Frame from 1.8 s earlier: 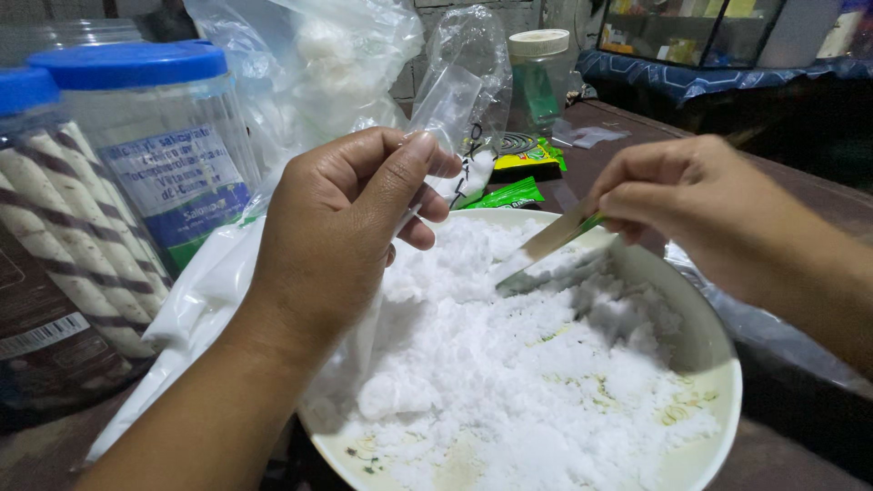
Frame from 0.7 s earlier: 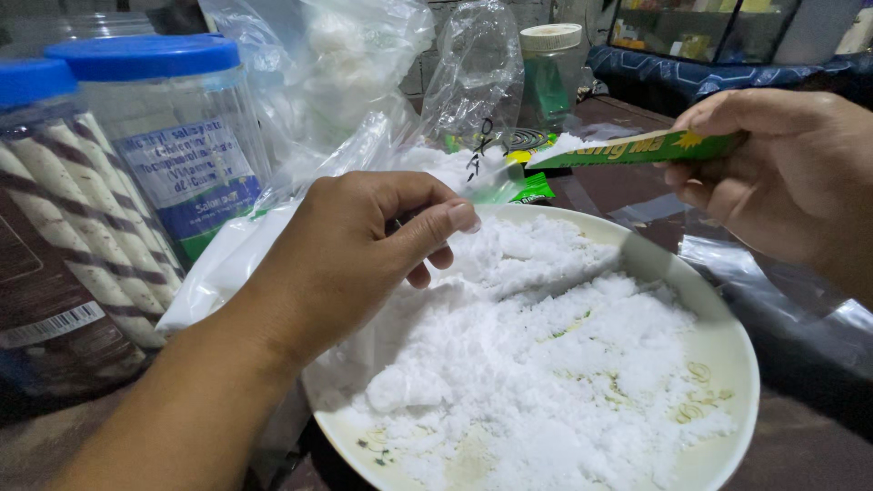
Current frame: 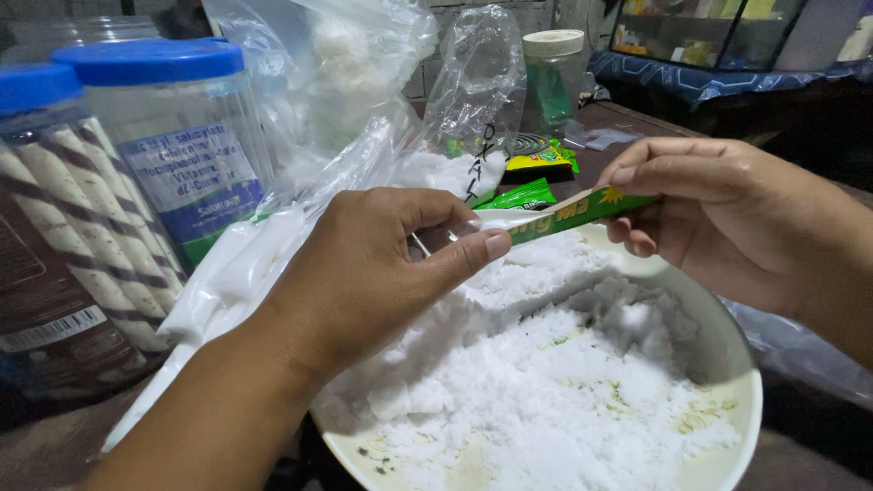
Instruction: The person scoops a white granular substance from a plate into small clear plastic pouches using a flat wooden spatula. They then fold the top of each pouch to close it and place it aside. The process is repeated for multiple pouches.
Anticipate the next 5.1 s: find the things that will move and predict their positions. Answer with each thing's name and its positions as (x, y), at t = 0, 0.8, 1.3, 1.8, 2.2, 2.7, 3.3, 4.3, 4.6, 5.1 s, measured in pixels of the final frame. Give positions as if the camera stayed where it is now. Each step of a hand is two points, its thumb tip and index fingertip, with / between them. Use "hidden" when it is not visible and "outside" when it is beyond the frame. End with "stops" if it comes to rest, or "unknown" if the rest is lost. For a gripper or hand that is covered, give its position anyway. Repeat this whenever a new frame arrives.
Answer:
folded green cardboard scoop: (573, 213) (532, 145) (540, 140) (549, 141) (561, 133) (565, 264) stops
narrow clear plastic pouch: (434, 241) (444, 228) (445, 227) (443, 224) (443, 225) (421, 219) (468, 160) (496, 163) (527, 138) (529, 163)
left hand: (502, 247)/(473, 251) (525, 227)/(506, 223) (515, 229)/(502, 221) (509, 230)/(493, 215) (504, 234)/(491, 224) (429, 118)/(465, 150) outside/(466, 17) (514, 104)/(527, 127) (513, 99)/(537, 134) (553, 102)/(565, 132)
right hand: (622, 170)/(604, 194) (612, 81)/(591, 94) (621, 65)/(598, 78) (631, 70)/(611, 80) (659, 63)/(631, 75) (600, 160)/(585, 169) (485, 38)/(483, 77) outside/(517, 23) (519, 7)/(521, 36) outside

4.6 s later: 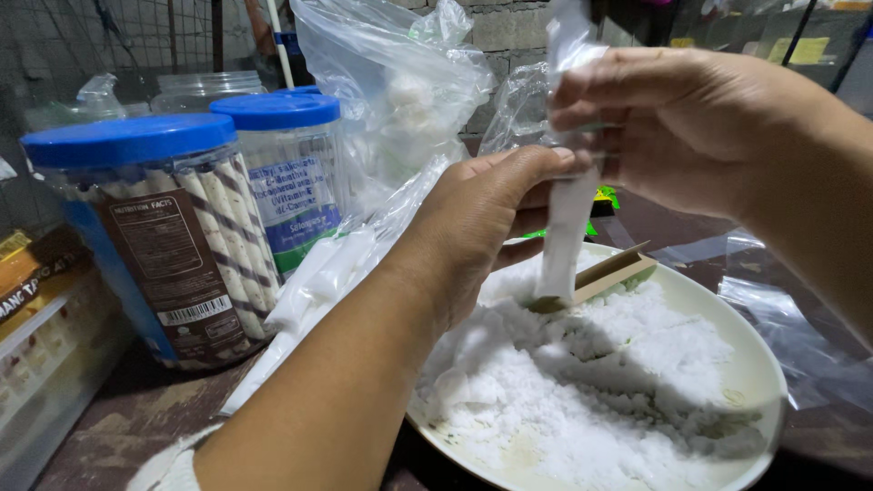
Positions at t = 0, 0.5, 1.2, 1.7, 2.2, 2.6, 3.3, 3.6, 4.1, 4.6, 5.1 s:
folded green cardboard scoop: (603, 277) (603, 277) (603, 277) (603, 277) (603, 277) (603, 277) (587, 282) (607, 257) (608, 279) (617, 273) (573, 298)
narrow clear plastic pouch: (573, 184) (573, 203) (581, 224) (594, 222) (449, 299) (479, 247) (471, 272) (459, 241) (468, 246) stops
left hand: (563, 158)/(580, 181) (593, 162)/(602, 181) (573, 200)/(599, 227) (589, 223)/(606, 248) (423, 326)/(427, 314) (535, 258)/(515, 251) (499, 229)/(509, 241) (497, 234)/(490, 231) (499, 238)/(496, 237) stops
right hand: (570, 94)/(570, 111) (583, 64)/(585, 82) (586, 123)/(582, 136) (601, 130)/(599, 139) (563, 173)/(571, 185) (539, 226)/(538, 230) (632, 262)/(618, 253) (660, 233)/(650, 236) (658, 244)/(650, 248) (654, 243)/(646, 244) (603, 270)/(601, 272)

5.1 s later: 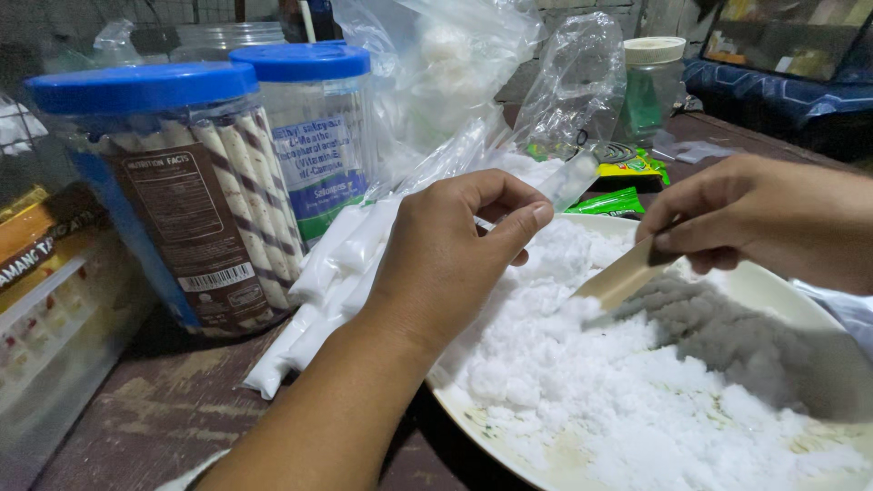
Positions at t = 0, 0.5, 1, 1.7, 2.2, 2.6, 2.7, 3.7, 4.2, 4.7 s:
folded green cardboard scoop: (621, 280) (616, 292) (615, 288) (615, 255) (659, 188) (696, 141) (696, 141) (626, 138) (626, 130) (663, 269)
left hand: (549, 210)/(544, 213) (552, 213)/(545, 213) (550, 213)/(547, 214) (552, 210)/(545, 211) (551, 215)/(545, 216) (550, 218)/(545, 218) (549, 218)/(545, 218) (578, 229)/(556, 220) (576, 234)/(558, 219) (552, 166)/(554, 178)
right hand: (654, 250)/(649, 252) (644, 258)/(638, 260) (660, 272)/(639, 235) (666, 230)/(652, 218) (738, 161)/(720, 146) (777, 121)/(768, 100) (778, 120)/(770, 99) (693, 93)/(684, 70) (723, 69)/(709, 58) (728, 160)/(724, 133)

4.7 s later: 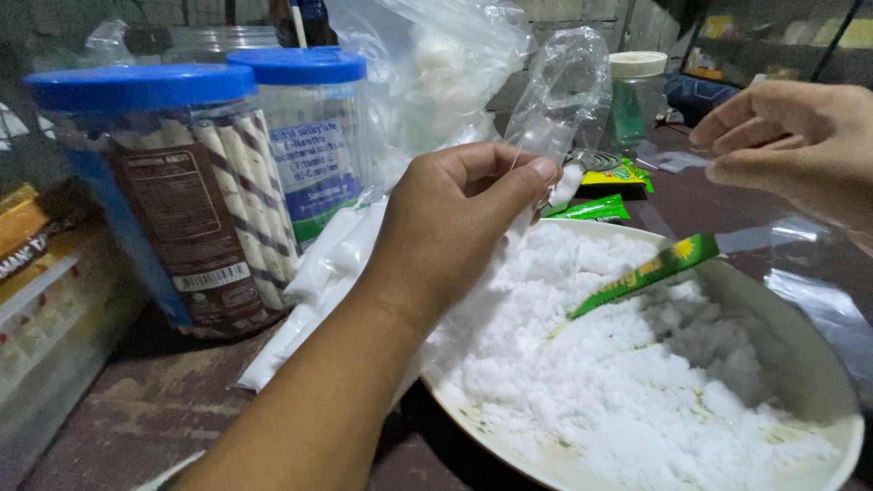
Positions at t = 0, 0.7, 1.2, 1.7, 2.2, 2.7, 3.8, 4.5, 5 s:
narrow clear plastic pouch: (511, 232) (490, 279) (538, 176) (581, 206) (633, 192) (610, 193) (632, 205) stops
left hand: (550, 168)/(551, 180) (582, 132)/(557, 132) (547, 195)/(583, 226) (568, 245)/(586, 275) (587, 242)/(600, 267) (606, 210)/(615, 261) (628, 219)/(620, 266) (614, 209)/(652, 261) (620, 207)/(655, 258)
right hand: (714, 166)/(710, 140) (591, 106)/(583, 127) (622, 43)/(630, 72) (600, 146)/(582, 166) (621, 124)/(612, 156) (631, 94)/(619, 131) (648, 104)/(631, 124) (659, 90)/(646, 109) (659, 92)/(640, 114)

